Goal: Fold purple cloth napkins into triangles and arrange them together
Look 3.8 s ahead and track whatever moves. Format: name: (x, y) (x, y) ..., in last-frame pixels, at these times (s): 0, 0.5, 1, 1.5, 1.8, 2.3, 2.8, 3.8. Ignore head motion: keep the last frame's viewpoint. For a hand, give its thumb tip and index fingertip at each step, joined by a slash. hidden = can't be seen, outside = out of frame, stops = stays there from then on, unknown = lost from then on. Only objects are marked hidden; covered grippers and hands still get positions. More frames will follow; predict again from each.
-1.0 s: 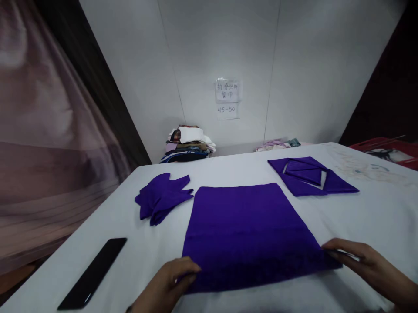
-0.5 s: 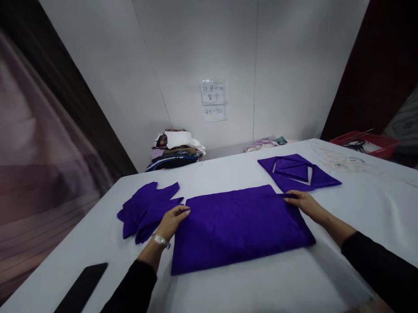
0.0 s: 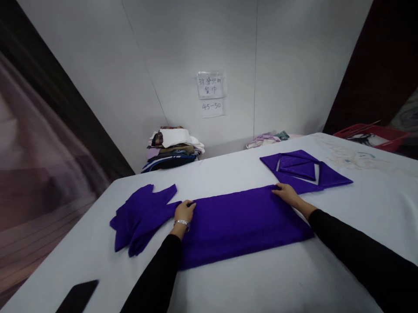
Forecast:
left hand: (194, 203)/(194, 203) (188, 205)/(189, 202) (188, 202)/(187, 200) (189, 203)/(188, 200) (185, 205)/(184, 203) (191, 211)/(189, 206) (187, 209)/(188, 213) (192, 237)/(184, 226)
right hand: (273, 191)/(274, 192) (275, 189)/(274, 191) (275, 187)/(276, 190) (276, 188)/(278, 191) (269, 194)/(267, 192) (250, 225)/(244, 214) (256, 225)/(252, 214) unknown

